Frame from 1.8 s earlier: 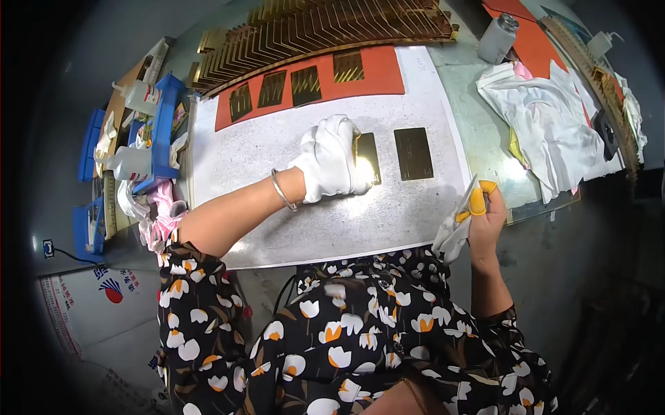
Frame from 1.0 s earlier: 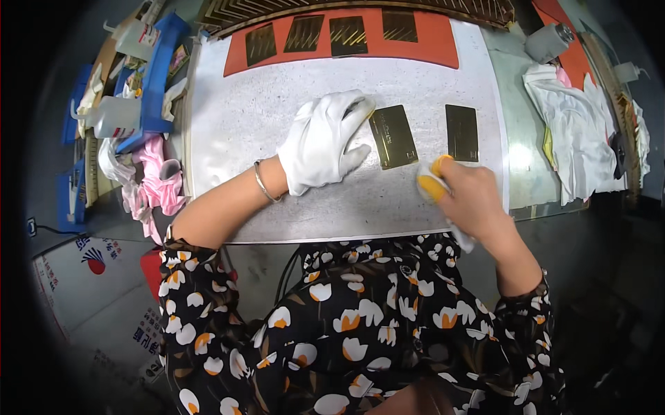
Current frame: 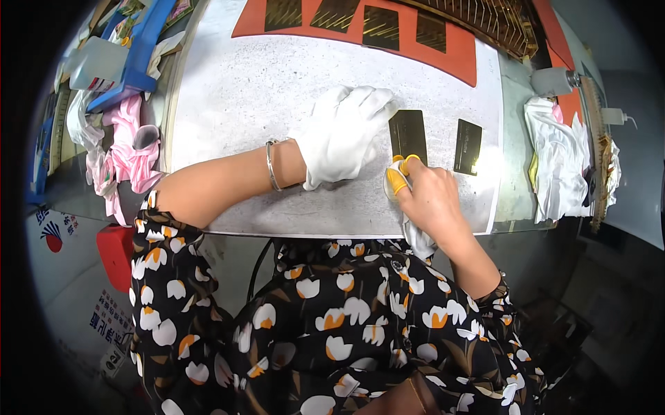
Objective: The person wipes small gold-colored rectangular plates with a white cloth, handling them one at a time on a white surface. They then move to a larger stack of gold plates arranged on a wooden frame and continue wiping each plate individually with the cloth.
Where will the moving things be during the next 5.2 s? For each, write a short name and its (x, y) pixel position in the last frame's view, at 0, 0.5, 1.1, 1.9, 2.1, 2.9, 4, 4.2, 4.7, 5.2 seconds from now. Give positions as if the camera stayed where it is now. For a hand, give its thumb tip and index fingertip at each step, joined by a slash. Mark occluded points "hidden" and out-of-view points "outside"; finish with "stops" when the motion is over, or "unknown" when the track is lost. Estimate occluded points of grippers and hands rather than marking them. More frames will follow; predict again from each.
small white wiping cloth with round pad: (412, 223) (431, 222) (473, 233) (473, 233) (472, 235) (477, 229) (474, 235) (473, 232) (476, 228) (474, 227)
gold rectangular plate: (408, 137) (411, 140) (410, 133) outside hidden hidden hidden hidden hidden hidden
gold rectangular plate: (468, 147) (468, 147) (468, 147) (468, 147) (468, 147) (467, 148) outside hidden hidden hidden
gold rectangular plate: (381, 28) (381, 28) (381, 28) (381, 28) (381, 28) (381, 28) (381, 28) (381, 28) (379, 30) (426, 139)
left hand: (369, 138)/(394, 107) (395, 170)/(403, 103) (404, 160)/(399, 116) outside outside (459, 167)/(466, 128) outside unknown
right hand: (399, 177)/(409, 176) (430, 204)/(440, 203) (484, 203)/(482, 201) (497, 208)/(493, 207) (498, 208)/(494, 206) (498, 202)/(496, 200) (500, 210)/(494, 209) (500, 207)/(494, 204) stops

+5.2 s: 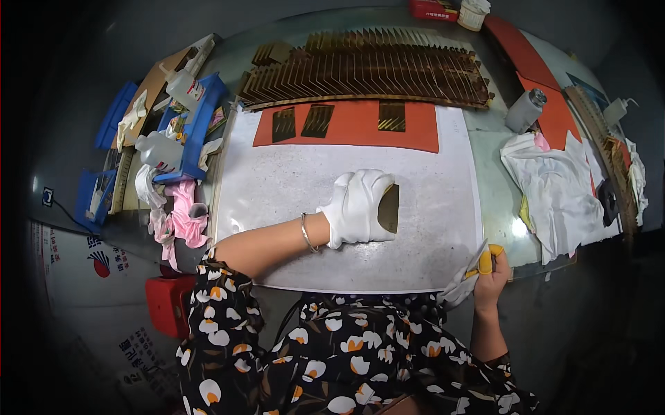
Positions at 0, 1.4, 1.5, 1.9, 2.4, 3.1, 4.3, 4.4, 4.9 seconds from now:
gold rectangular plate: (388, 207) (420, 208) stops
gold rectangular plate: (392, 116) (380, 198) (390, 209) stops
gold rectangular plate: (317, 120) (317, 120) (317, 120) (324, 117) (326, 153) (340, 213) stops
gold rectangular plate: (284, 124) (284, 124) (284, 124) (284, 124) (284, 124) (292, 125) (297, 214) stops
left hand: (393, 226)/(392, 180) (409, 204)/(395, 215) (386, 180)/(367, 184) (332, 124)/(308, 126) (322, 155)/(309, 168) (295, 147)/(281, 111) (401, 99)/(384, 22) (412, 102)/(403, 26) (471, 100)/(474, 51)
right hand: (484, 252)/(481, 252) (480, 254)/(477, 253) (482, 253)/(479, 252) (486, 252)/(482, 253) (483, 250)/(480, 248) (489, 251)/(486, 250) (486, 252)/(484, 250) (483, 256)/(481, 254) (470, 260)/(469, 260)

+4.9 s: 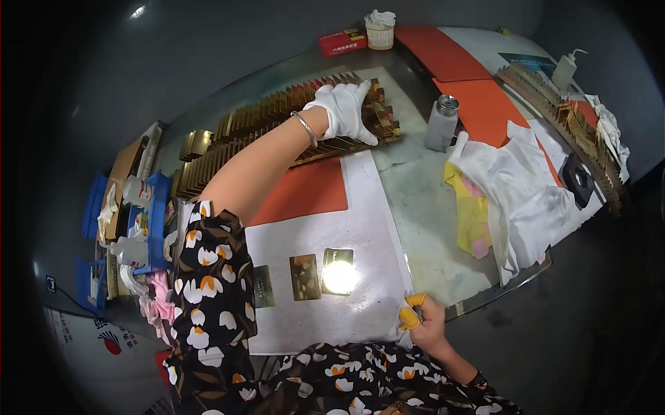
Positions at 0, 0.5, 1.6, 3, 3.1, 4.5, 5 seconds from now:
gold rectangular plate: (338, 272) (338, 272) hidden (317, 269) (319, 269) (308, 267) (320, 275)
left hand: (371, 139)/(364, 83) (399, 128)/(391, 110) (360, 284)/(377, 234) (293, 305)/(279, 255) (301, 302)/(290, 255) (307, 288)/(302, 246) (313, 293)/(313, 269)
right hand: (401, 309)/(403, 307) (405, 312)/(408, 307) (408, 308)/(410, 305) (424, 289)/(423, 285) (424, 290)/(422, 286) (404, 295)/(405, 295) (414, 292)/(414, 291)

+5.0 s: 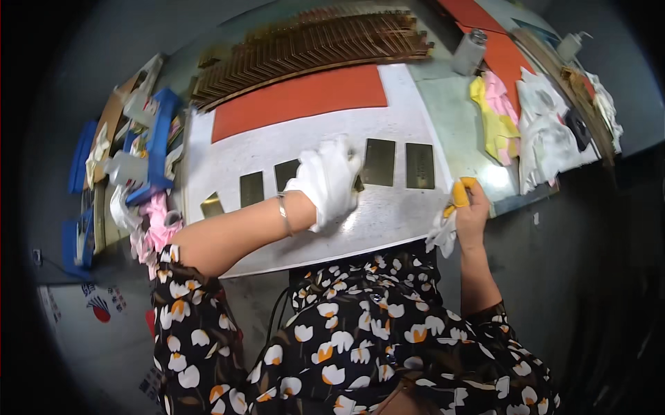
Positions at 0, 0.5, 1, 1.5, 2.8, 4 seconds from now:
small white wiping cloth with round pad: (443, 228) (443, 227) (442, 225) (444, 227) (570, 234) (630, 170)
gold rectangular plate: (379, 162) (379, 162) (380, 164) (387, 188) (580, 101) hidden
gold rectangular plate: (353, 174) (327, 178) (339, 193) (339, 193) hidden hidden
left hand: (351, 188)/(352, 162) (337, 208)/(325, 155) (378, 185)/(378, 139) (380, 195)/(381, 165) (576, 108)/(573, 87) (567, 91)/(562, 98)
right hand: (456, 185)/(454, 186) (456, 187)/(453, 186) (456, 188)/(454, 187) (455, 186)/(453, 187) (572, 215)/(569, 217) (630, 153)/(626, 153)

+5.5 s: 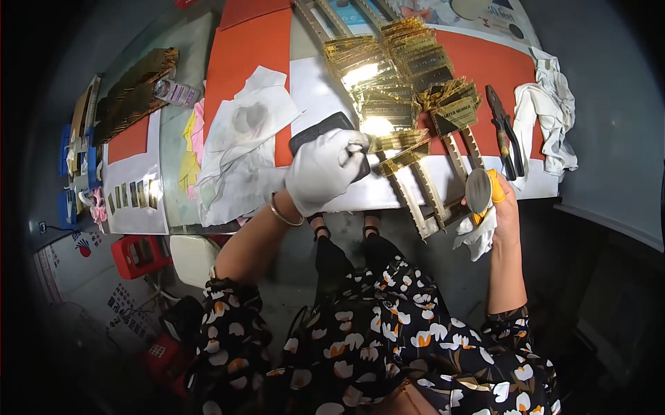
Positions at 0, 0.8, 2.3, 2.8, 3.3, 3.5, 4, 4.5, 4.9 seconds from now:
left hand: (359, 149)/(361, 138) (360, 141)/(362, 135) (364, 127)/(363, 131) (357, 144)/(354, 141) (360, 118)/(363, 107) (365, 113)/(362, 112) (363, 117)/(359, 114) (371, 116)/(372, 110) (367, 115)/(366, 110)

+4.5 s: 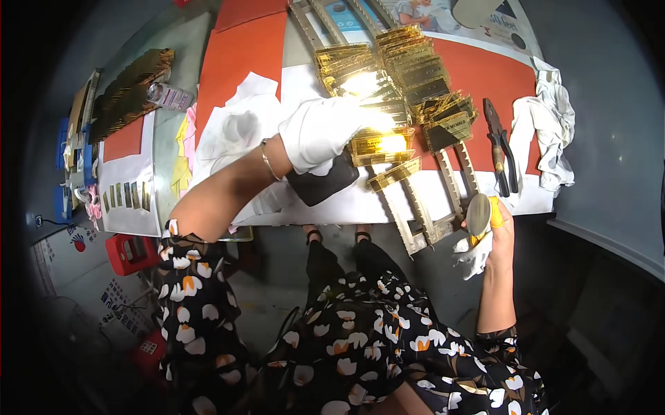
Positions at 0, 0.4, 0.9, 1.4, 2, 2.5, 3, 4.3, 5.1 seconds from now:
small white wiping cloth with round pad: (475, 243) (474, 242) (476, 245) (473, 249) (473, 254) (475, 254) (484, 207) (432, 116) (432, 130)
gold rectangular plate: hidden hidden hidden (380, 122) (408, 200) stops
left hand: (361, 131)/(363, 124) (358, 129)/(357, 124) (361, 121)/(358, 120) (368, 132)/(369, 121) (378, 217)/(386, 206) (356, 179)/(357, 162) (352, 112)/(341, 122) (356, 118)/(345, 118) (346, 130)/(349, 119)
right hand: (491, 206)/(478, 202) (491, 207)/(479, 203) (494, 210)/(481, 208) (494, 214)/(479, 209) (496, 219)/(481, 213) (498, 216)/(482, 212) (498, 164)/(486, 157) (401, 66)/(389, 69) (393, 92)/(387, 95)

